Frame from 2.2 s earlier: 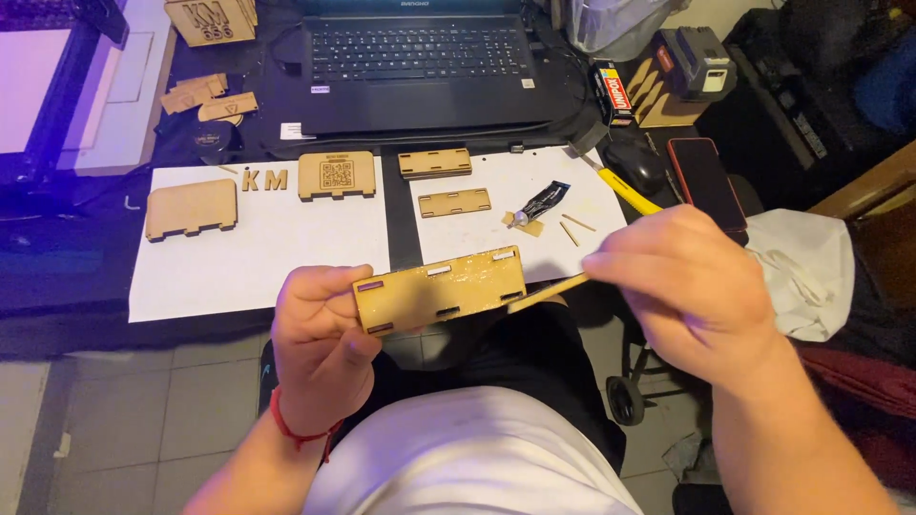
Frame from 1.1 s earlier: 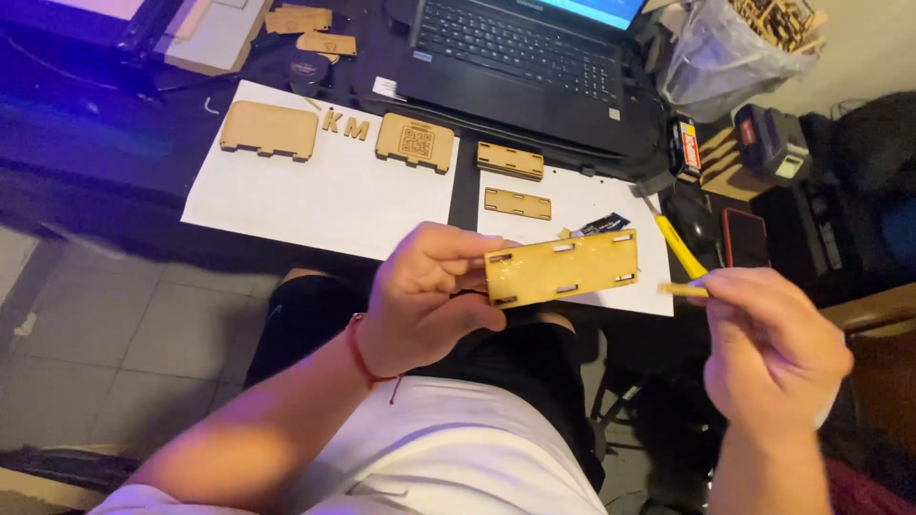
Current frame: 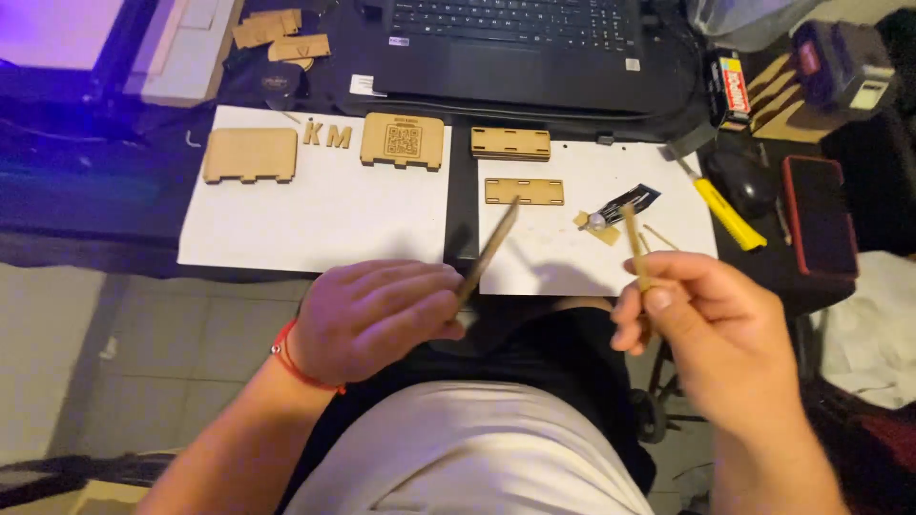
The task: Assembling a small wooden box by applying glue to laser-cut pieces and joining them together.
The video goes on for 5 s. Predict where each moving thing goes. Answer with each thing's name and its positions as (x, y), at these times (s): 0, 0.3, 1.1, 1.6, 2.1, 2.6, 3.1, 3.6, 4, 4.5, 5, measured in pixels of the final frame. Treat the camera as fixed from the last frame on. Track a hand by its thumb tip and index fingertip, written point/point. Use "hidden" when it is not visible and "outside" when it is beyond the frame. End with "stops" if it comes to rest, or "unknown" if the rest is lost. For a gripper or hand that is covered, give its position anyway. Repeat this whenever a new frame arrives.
slotted rectangular wooden panel: (488, 253) (524, 253) (503, 254) (488, 238) (426, 207) (501, 223) (528, 221) (525, 226) (519, 232) stops
thin wooden applicator stick: (637, 250) (549, 265) (345, 408) (503, 451) (678, 240) (651, 214) (637, 202) stops
black glue tube: (625, 206) (625, 206) (625, 206) (625, 206) (625, 206) (625, 206) (618, 196) (621, 189) (627, 174) stops
left hand: (466, 327)/(454, 302) (487, 323)/(484, 309) (465, 317)/(466, 318) (471, 301)/(463, 275) (395, 240)/(363, 206) (468, 242)/(459, 203) (502, 237)/(499, 204) (490, 236)/(483, 217) (488, 220)/(503, 204) (462, 220)/(457, 231) (375, 240)/(376, 295)
right hand: (654, 294)/(640, 267) (619, 285)/(599, 259) (560, 357)/(529, 314) (656, 366)/(622, 339) (689, 256)/(674, 248) (664, 229)/(658, 221) (644, 206)/(635, 190) (648, 198)/(636, 183) (617, 181)/(609, 160) (537, 206)/(530, 174) (544, 206)/(542, 171)

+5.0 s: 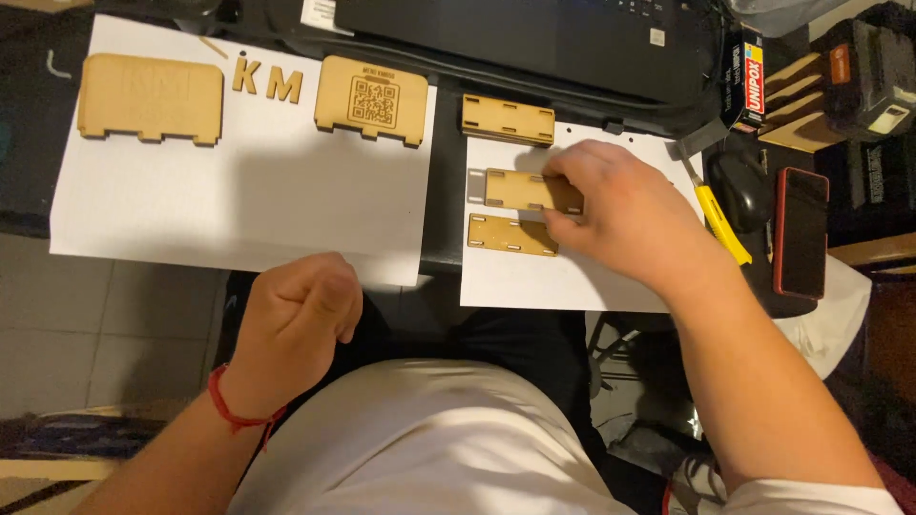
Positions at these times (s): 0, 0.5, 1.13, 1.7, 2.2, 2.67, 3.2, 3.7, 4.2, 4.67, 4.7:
slotted rectangular wooden panel: (512, 235) (512, 235) (512, 235) (512, 235) (512, 235) (517, 242) (517, 243) (515, 243) (536, 242) (635, 300) (642, 311)
slotted rectangular wooden panel: (534, 192) (554, 243) (656, 333) (674, 282) (544, 231) (518, 236) (518, 238) (515, 239) (537, 236) (637, 295) (644, 306)
left hand: (344, 259)/(344, 328) (421, 250)/(417, 304) (464, 279)/(425, 319) (426, 330)/(413, 325) (492, 249)/(504, 208) (484, 244)/(483, 221) (484, 252)/(490, 222) (492, 252)/(481, 218) (514, 253)/(511, 228) (607, 318)/(607, 295) (615, 326)/(616, 301)
right hand: (548, 216)/(549, 171) (569, 260)/(576, 223) (698, 349)/(703, 343) (695, 300)/(745, 278) (563, 251)/(553, 213) (549, 262)/(543, 223) (543, 262)/(546, 220) (544, 243)/(544, 225) (560, 256)/(568, 243) (691, 326)/(711, 307) (698, 339)/(720, 321)

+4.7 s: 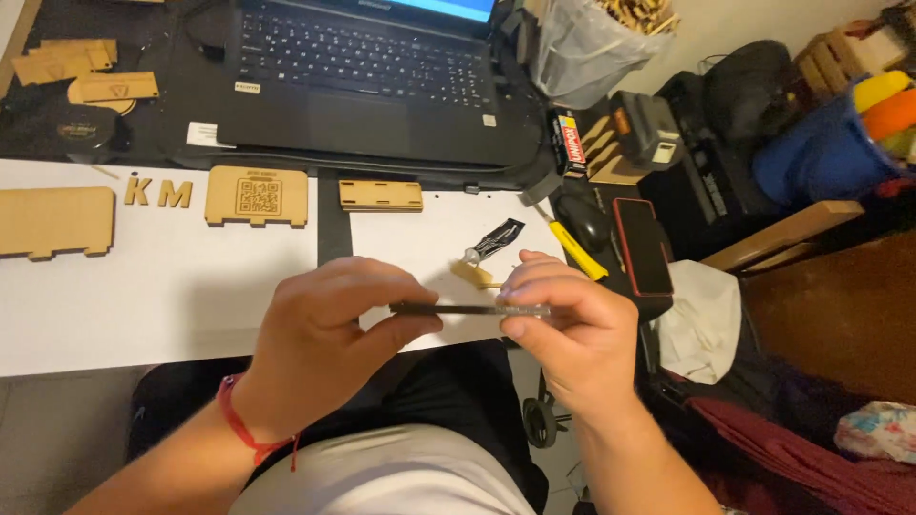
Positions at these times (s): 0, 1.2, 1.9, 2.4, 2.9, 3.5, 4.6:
slotted rectangular wooden panel: (469, 312) (540, 396) (493, 342) (491, 331) (502, 342) (477, 321) (457, 288)
slotted rectangular wooden panel: (469, 308) (537, 388) (492, 349) (491, 335) (501, 347) (477, 317) (457, 281)
left hand: (436, 323)/(431, 303) (476, 396)/(466, 399) (432, 350)/(431, 322) (432, 335)/(431, 319) (432, 343)/(408, 373) (415, 303)/(406, 342) (407, 264)/(374, 288)
right hand: (503, 321)/(515, 304) (580, 395)/(592, 366) (568, 356)/(563, 320) (560, 335)/(561, 336) (571, 342)/(567, 352) (538, 299)/(534, 331) (511, 269)/(516, 288)

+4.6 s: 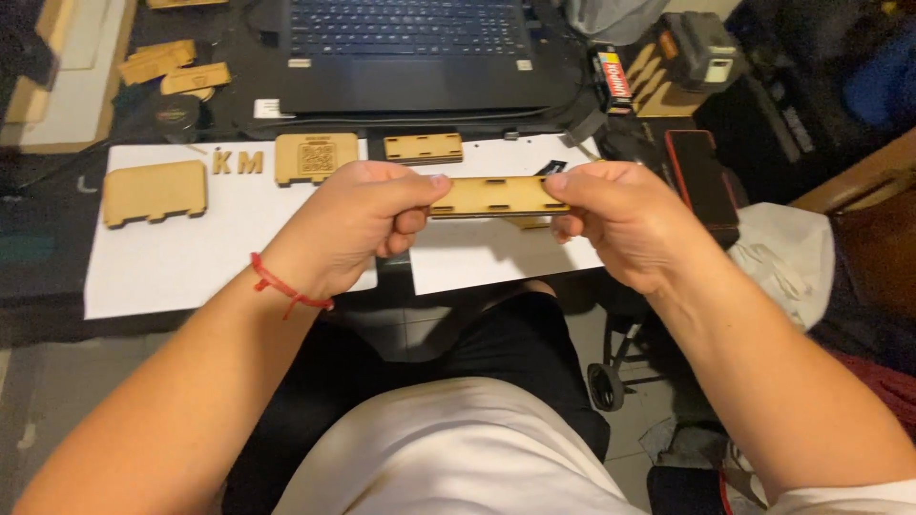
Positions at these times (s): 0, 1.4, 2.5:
slotted rectangular wooden panel: (497, 202) (494, 200) (433, 188)
slotted rectangular wooden panel: (497, 196) (493, 195) (432, 184)
left hand: (449, 181)/(421, 205) (446, 186)/(413, 213) (280, 374)/(274, 392)
right hand: (549, 182)/(556, 201) (544, 183)/(562, 203) (531, 207)/(528, 219)

